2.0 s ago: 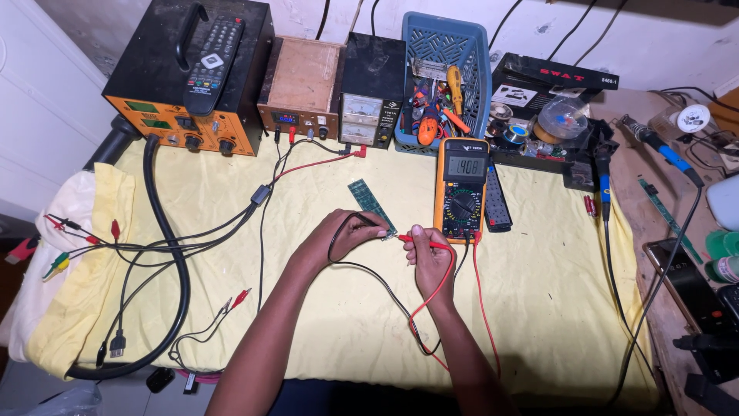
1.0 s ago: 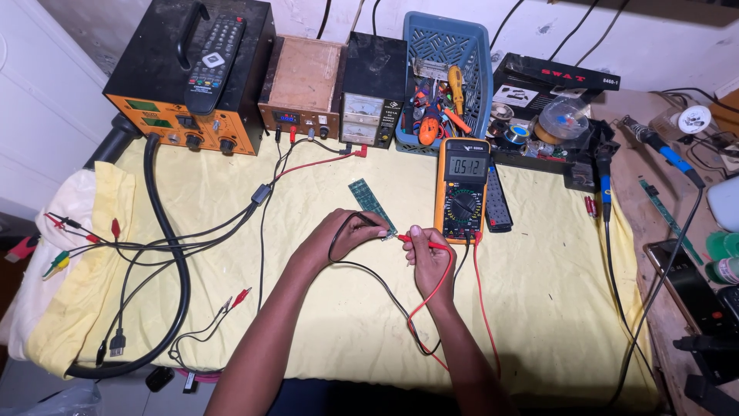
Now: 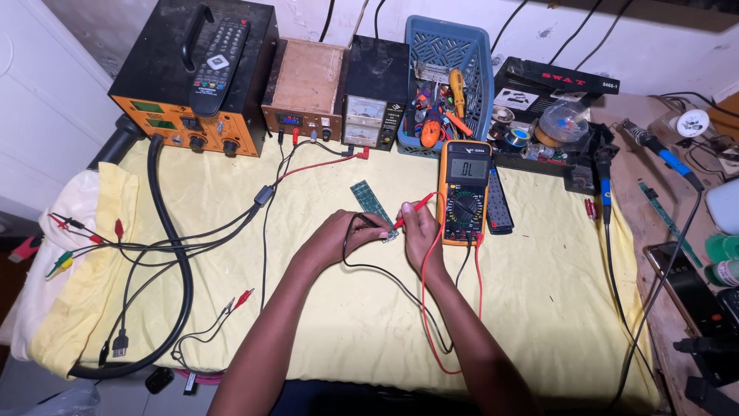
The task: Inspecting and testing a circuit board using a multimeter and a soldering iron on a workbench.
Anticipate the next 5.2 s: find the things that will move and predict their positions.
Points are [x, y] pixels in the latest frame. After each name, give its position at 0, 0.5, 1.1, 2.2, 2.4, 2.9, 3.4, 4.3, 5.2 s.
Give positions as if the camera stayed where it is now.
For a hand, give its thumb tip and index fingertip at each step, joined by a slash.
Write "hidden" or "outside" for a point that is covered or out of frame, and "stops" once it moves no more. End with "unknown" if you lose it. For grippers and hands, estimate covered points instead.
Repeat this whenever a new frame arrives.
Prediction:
red test probe: [411, 213] [410, 214] [412, 212] [412, 212] [413, 213] [415, 217] [404, 228] [437, 276] [436, 241]
black test probe: [369, 222] [369, 221] [370, 221] [370, 221] [370, 220] [369, 213] [375, 246] [415, 265] hidden
left hand: [390, 234]/[393, 232] [391, 233]/[393, 232] [389, 234]/[393, 233] [390, 234]/[394, 234] [389, 234]/[393, 233] [386, 217]/[395, 210] [396, 235]/[396, 219] [390, 220]/[378, 193] [403, 226]/[385, 192]
right hand: [408, 203]/[399, 218] [405, 204]/[398, 219] [405, 204]/[398, 221] [405, 203]/[399, 220] [406, 203]/[400, 220] [404, 210]/[398, 204] [384, 240]/[380, 228] [427, 278]/[421, 265] [435, 219]/[491, 180]

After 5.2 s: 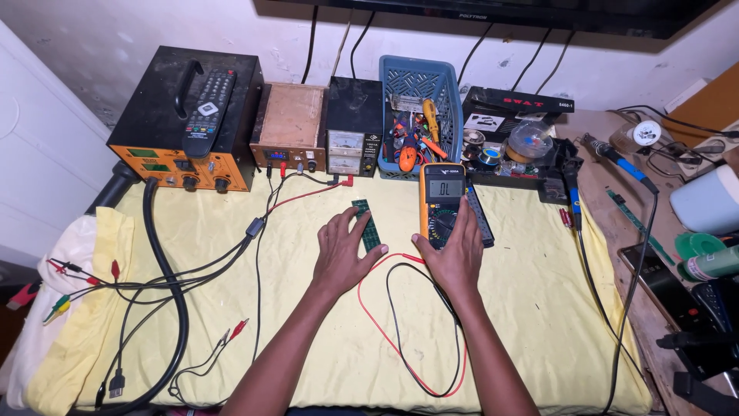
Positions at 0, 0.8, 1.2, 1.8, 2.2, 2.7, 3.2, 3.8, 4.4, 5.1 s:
orange digital multimeter: [443, 209] [443, 211] [441, 203] [447, 184] [446, 188] stops
red test probe: [415, 259] [415, 259] [415, 259] [415, 259] [415, 259] [415, 259] [415, 259] [421, 269] [433, 249] [399, 245]
black test probe: hidden hidden hidden hidden hidden hidden [445, 284] [431, 260] [416, 231] [388, 253]
left hand: [388, 246]/[370, 216] [388, 255]/[373, 217] [384, 255]/[374, 216] [382, 253]/[372, 215] [381, 253]/[372, 215] [382, 252]/[373, 215] [377, 248]/[373, 219] [367, 239]/[373, 223] [384, 247]/[379, 218] [382, 235]/[355, 202]
right hand: [418, 237]/[466, 197] [417, 254]/[470, 211] [413, 243]/[468, 201] [413, 223]/[472, 185] [413, 226]/[471, 188] [416, 229]/[472, 193] [381, 310]/[387, 274] [422, 276]/[421, 271] [423, 247]/[412, 240] [391, 259]/[381, 254]

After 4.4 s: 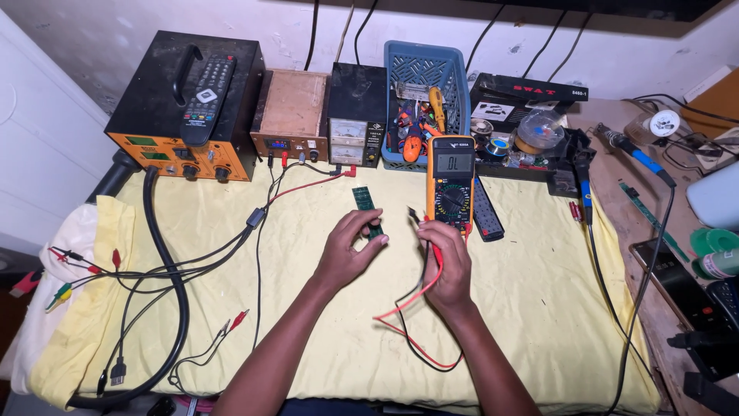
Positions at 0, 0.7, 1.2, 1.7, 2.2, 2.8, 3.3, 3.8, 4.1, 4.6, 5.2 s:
green circuit board with brown back: [368, 213] [368, 210] [357, 193] stops
red test probe: [434, 243] [400, 238] [382, 243] [361, 233] [365, 233] [366, 234] [366, 233] [365, 235] [368, 238] [410, 279] [580, 315]
black test probe: [418, 223] [390, 245] [388, 239] [372, 233] [374, 233] [375, 233] [375, 234] [374, 234] [374, 239] [407, 284] [574, 315]
left hand: [386, 239]/[381, 209] [384, 227]/[357, 192] [360, 197]/[357, 196] [357, 194]/[356, 193] [362, 196]/[364, 197] [367, 199]/[368, 199] [368, 199]/[366, 199] [368, 200]/[366, 200] [362, 196]/[362, 197] [360, 197]/[360, 197] [364, 200]/[364, 187]
right hand: [425, 240]/[415, 232] [393, 252]/[382, 246] [397, 240]/[373, 241] [372, 224]/[366, 213] [373, 225]/[371, 216] [374, 223]/[374, 220] [376, 223]/[375, 219] [379, 225]/[377, 218] [383, 243]/[372, 230] [419, 283]/[418, 283] [590, 327]/[586, 318]

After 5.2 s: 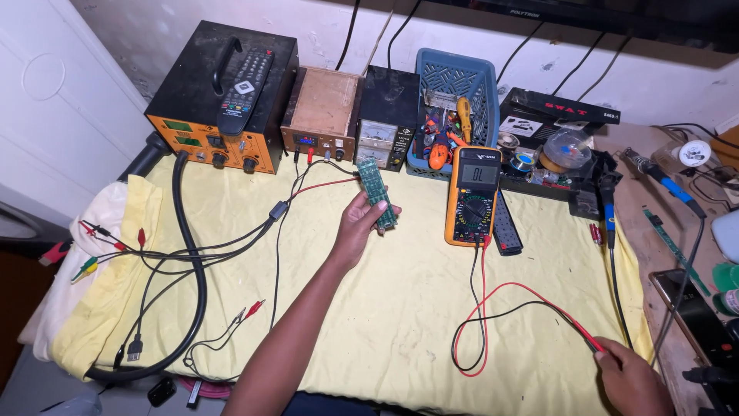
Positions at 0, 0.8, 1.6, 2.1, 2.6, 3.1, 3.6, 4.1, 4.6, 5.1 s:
green circuit board with brown back: [376, 194] [383, 200] [387, 200] [379, 196] [377, 193] [393, 199] [398, 197] [398, 195] [411, 207] [426, 205]
black test probe: [584, 339] [594, 355] stops
left hand: [386, 203]/[386, 190] [388, 205]/[395, 201] [380, 203]/[392, 205] [389, 205]/[383, 202] [372, 198]/[379, 196] [384, 205]/[394, 188] [388, 207]/[399, 189] [402, 217]/[394, 188] [395, 216]/[404, 209] [392, 230]/[404, 216]
right hand: [599, 352]/[596, 343] [402, 214]/[400, 201] [393, 221]/[395, 205] [390, 222]/[387, 205] [384, 226]/[386, 200] [391, 213]/[395, 186] [395, 213]/[400, 184] [403, 217]/[396, 203] [420, 211]/[409, 226] [435, 211]/[422, 220]

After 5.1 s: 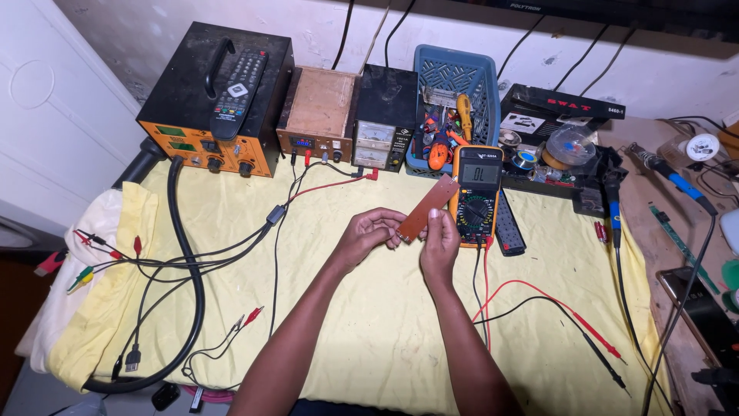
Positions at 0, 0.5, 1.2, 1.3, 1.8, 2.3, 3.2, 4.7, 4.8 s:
green circuit board with brown back: [427, 208] [428, 209] [429, 209] [429, 209] [431, 208] [417, 197] [421, 198] [372, 215] [374, 215]
left hand: [393, 234]/[405, 220] [396, 233]/[404, 221] [401, 244]/[405, 221] [402, 243]/[405, 221] [404, 242]/[405, 230] [404, 240]/[406, 230] [400, 237]/[406, 219] [378, 216]/[396, 190] [382, 214]/[397, 192]
right hand: [436, 213]/[424, 222] [436, 213]/[424, 223] [437, 213]/[423, 226] [437, 213]/[424, 225] [437, 213]/[424, 224] [420, 219]/[407, 212] [423, 219]/[410, 218] [388, 231]/[380, 233] [393, 230]/[386, 233]

